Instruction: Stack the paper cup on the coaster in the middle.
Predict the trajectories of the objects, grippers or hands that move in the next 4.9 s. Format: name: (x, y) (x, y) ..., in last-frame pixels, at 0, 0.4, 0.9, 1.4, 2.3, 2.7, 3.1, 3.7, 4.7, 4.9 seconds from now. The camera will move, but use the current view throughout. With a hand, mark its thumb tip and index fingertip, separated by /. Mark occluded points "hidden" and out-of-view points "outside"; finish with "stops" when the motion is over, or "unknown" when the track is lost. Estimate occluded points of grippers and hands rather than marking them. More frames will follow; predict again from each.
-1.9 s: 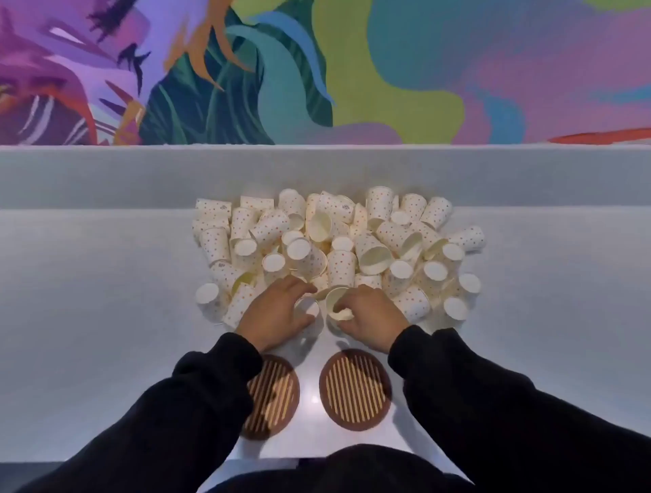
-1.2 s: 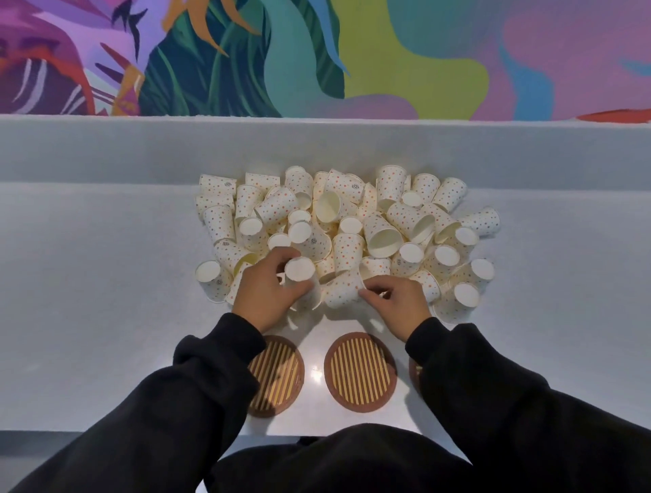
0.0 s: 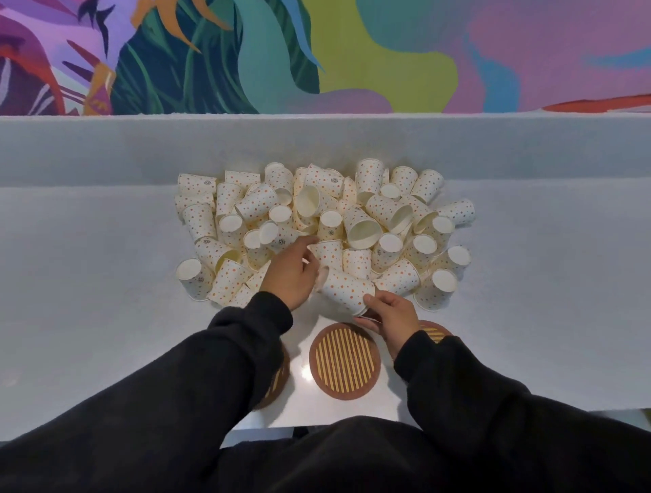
dotted white paper cup: (345, 290) (358, 297) (353, 300) (346, 295) (350, 288) hidden hidden hidden hidden hidden
dotted white paper cup: hidden (319, 254) (318, 254) (301, 288) (308, 281) (332, 290) (371, 298) (436, 346) (440, 351) (440, 351)
left hand: (314, 256)/(316, 236) (326, 263)/(326, 252) (305, 255)/(302, 254) (298, 265)/(303, 266) (312, 274)/(303, 265) (337, 294)/(322, 267) (389, 323)/(368, 291) (433, 370)/(433, 327) (396, 309)/(396, 285) (410, 302)/(396, 262)
right hand: (365, 298)/(359, 301) (379, 303)/(373, 306) (372, 306)/(367, 309) (364, 301)/(360, 304) (354, 295)/(357, 305) (354, 304)/(352, 304) (398, 311)/(389, 308) (452, 362)/(453, 344) (461, 316)/(474, 299) (446, 291)/(467, 272)

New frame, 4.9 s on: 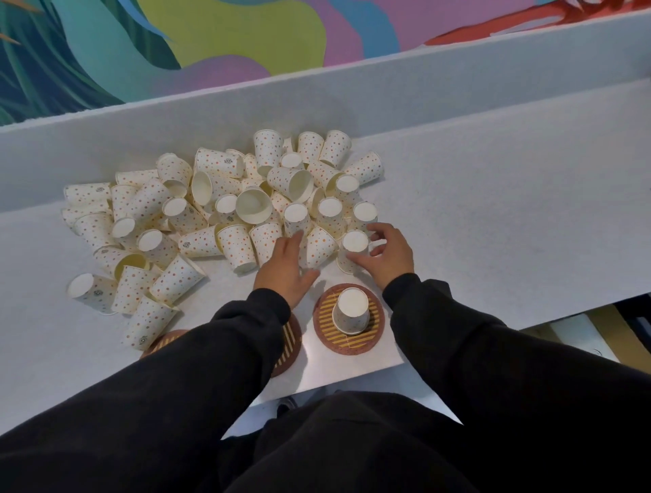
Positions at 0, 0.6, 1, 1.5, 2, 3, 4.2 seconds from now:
dotted white paper cup: (354, 250) (367, 255) (352, 304) (349, 317) hidden hidden hidden
dotted white paper cup: (317, 248) (317, 258) (317, 258) (338, 281) (352, 306) (355, 306) hidden
dotted white paper cup: (265, 241) (265, 241) (265, 241) (265, 241) (265, 241) (269, 239) (355, 298)
dotted white paper cup: (363, 217) (363, 217) (363, 217) (363, 217) (363, 217) (364, 222) (388, 250)
left hand: (318, 268)/(300, 232) (311, 279)/(303, 252) (312, 278)/(303, 248) (328, 290)/(333, 252) (356, 316)/(363, 278) (265, 262)/(288, 244) (363, 309)/(358, 270)
right hand: (347, 251)/(367, 227) (376, 253)/(386, 229) (351, 313)/(356, 279) (349, 322)/(355, 284) (356, 329)/(357, 292) (358, 226)/(378, 199) (386, 256)/(398, 231)

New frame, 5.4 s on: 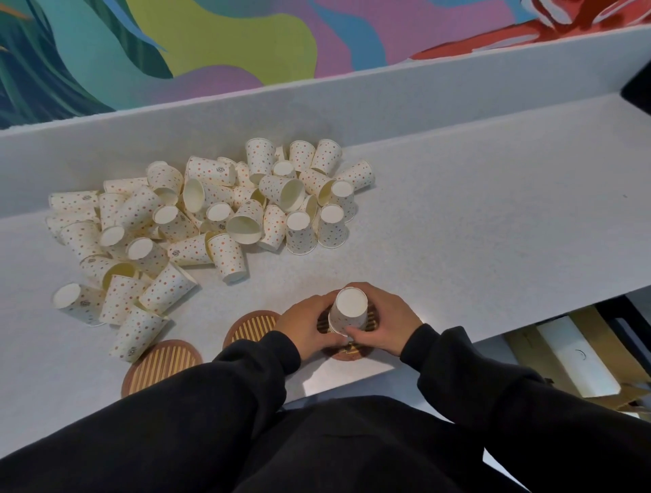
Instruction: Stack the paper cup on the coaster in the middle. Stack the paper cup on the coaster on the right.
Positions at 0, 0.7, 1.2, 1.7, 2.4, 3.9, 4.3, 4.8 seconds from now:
dotted white paper cup: (228, 256) (228, 256) (215, 249) (275, 265) (362, 314) hidden hidden hidden
dotted white paper cup: (332, 225) (332, 225) (324, 226) (355, 244) (394, 260) (355, 305) stops
dotted white paper cup: (273, 228) (273, 228) (273, 228) (273, 228) (273, 228) (273, 228) (275, 229) (283, 248)
dotted white paper cup: (299, 232) (299, 232) (299, 232) (299, 232) (299, 232) (299, 232) (300, 234) (318, 243)
left hand: (352, 335)/(344, 294) (216, 286)/(237, 259) (230, 282)/(247, 265) (296, 277)/(284, 242) (370, 319)/(360, 279) (301, 273)/(300, 252) (280, 264)/(275, 239) (282, 264)/(271, 246)
right hand: (343, 330)/(343, 291) (368, 263)/(370, 238) (324, 229)/(330, 210) (363, 237)/(370, 221) (404, 261)/(414, 231) (352, 248)/(354, 228) (299, 243)/(287, 211) (319, 251)/(314, 226)

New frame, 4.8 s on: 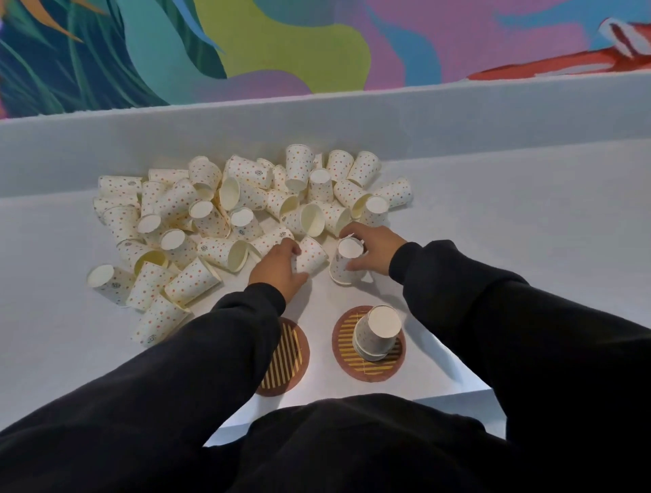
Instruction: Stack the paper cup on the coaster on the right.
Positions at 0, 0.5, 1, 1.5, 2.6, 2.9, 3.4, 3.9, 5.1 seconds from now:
dotted white paper cup: (309, 257) (264, 275) (258, 342) (265, 347) hidden hidden hidden hidden hidden
dotted white paper cup: (347, 260) (302, 251) (288, 299) (289, 301) (273, 346) (274, 345) (275, 348) hidden hidden
dotted white paper cup: (272, 241) (272, 241) (272, 241) (272, 241) (277, 255) (272, 281) (228, 318) (261, 352) (263, 351)
left hand: (306, 274)/(298, 253) (273, 283)/(262, 255) (267, 354)/(258, 306) (283, 353)/(270, 305) (284, 273)/(275, 256) (275, 290)/(265, 261) (246, 336)/(218, 294) (272, 371)/(266, 326) (178, 323)/(161, 299)
right hand: (346, 266)/(344, 240) (295, 260)/(302, 224) (279, 304)/(290, 269) (282, 306)/(294, 271) (266, 369)/(270, 322) (271, 370)/(273, 320) (272, 370)/(275, 327) (278, 369)/(280, 331) (279, 290)/(281, 272)

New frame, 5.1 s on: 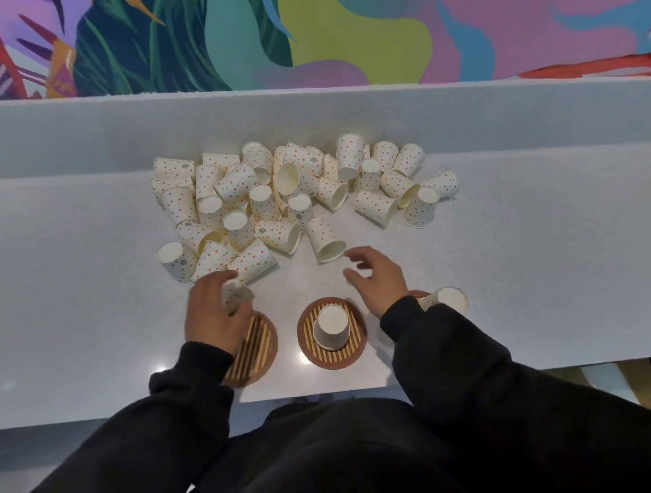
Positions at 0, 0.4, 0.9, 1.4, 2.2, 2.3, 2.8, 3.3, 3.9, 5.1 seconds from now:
dotted white paper cup: (234, 296) (225, 299) (286, 291) (335, 318) hidden hidden hidden hidden hidden hidden
dotted white paper cup: (325, 240) (313, 237) (340, 233) (364, 253) (338, 314) (334, 316) (332, 322) (334, 323) (334, 323) hidden
dotted white paper cup: (252, 262) (252, 262) (252, 262) (252, 262) (252, 262) (252, 262) (252, 262) (252, 262) (251, 250) (328, 261)
dotted white paper cup: (279, 236) (279, 236) (279, 236) (279, 236) (279, 236) (279, 236) (279, 236) (279, 236) (279, 228) (356, 239)
left hand: (251, 298)/(235, 275) (230, 310)/(212, 293) (294, 308)/(278, 265) (337, 336)/(332, 291) (333, 347)/(326, 302) (332, 346)/(326, 301) (331, 345)/(325, 305) (319, 336)/(320, 295) (279, 278)/(259, 257) (331, 318)/(332, 275)
right hand: (348, 270)/(348, 253) (302, 261)/(313, 247) (328, 247)/(347, 220) (348, 278)/(376, 242) (331, 338)/(340, 295) (330, 339)/(336, 296) (331, 345)/(333, 302) (351, 342)/(343, 296) (287, 231)/(285, 214) (350, 260)/(371, 216)

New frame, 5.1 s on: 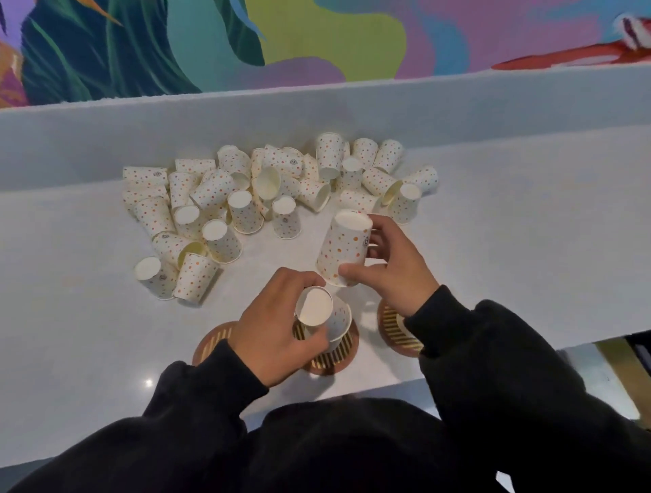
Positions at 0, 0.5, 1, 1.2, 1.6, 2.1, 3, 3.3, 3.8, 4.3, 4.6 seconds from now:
dotted white paper cup: (324, 313) (325, 330) hidden hidden hidden hidden hidden hidden hidden hidden hidden
dotted white paper cup: (344, 247) (343, 277) (328, 320) (327, 328) (326, 329) (326, 329) (326, 329) (326, 329) hidden hidden hidden
dotted white paper cup: (195, 278) (195, 278) (195, 278) (195, 278) (195, 278) (199, 275) (237, 266) (288, 279) (328, 323) (328, 337) hidden
dotted white paper cup: (286, 217) (286, 217) (286, 217) (286, 217) (286, 217) (286, 217) (301, 231) (351, 244) (365, 272) (345, 301) (333, 328)
left hand: (323, 330)/(321, 286) (334, 338)/(325, 293) (324, 344)/(313, 308) (322, 348)/(312, 309) (308, 342)/(305, 305) (202, 304)/(184, 281) (241, 287)/(221, 263) (286, 293)/(269, 251) (335, 332)/(326, 293) (337, 348)/(326, 290) (299, 319)/(313, 271)
right hand: (338, 268)/(357, 221) (341, 299)/(358, 250) (327, 339)/(330, 293) (328, 348)/(329, 305) (335, 357)/(329, 291) (276, 239)/(280, 203) (298, 243)/(301, 203) (350, 249)/(357, 214) (365, 282)/(375, 238) (347, 313)/(352, 265) (330, 342)/(327, 299)

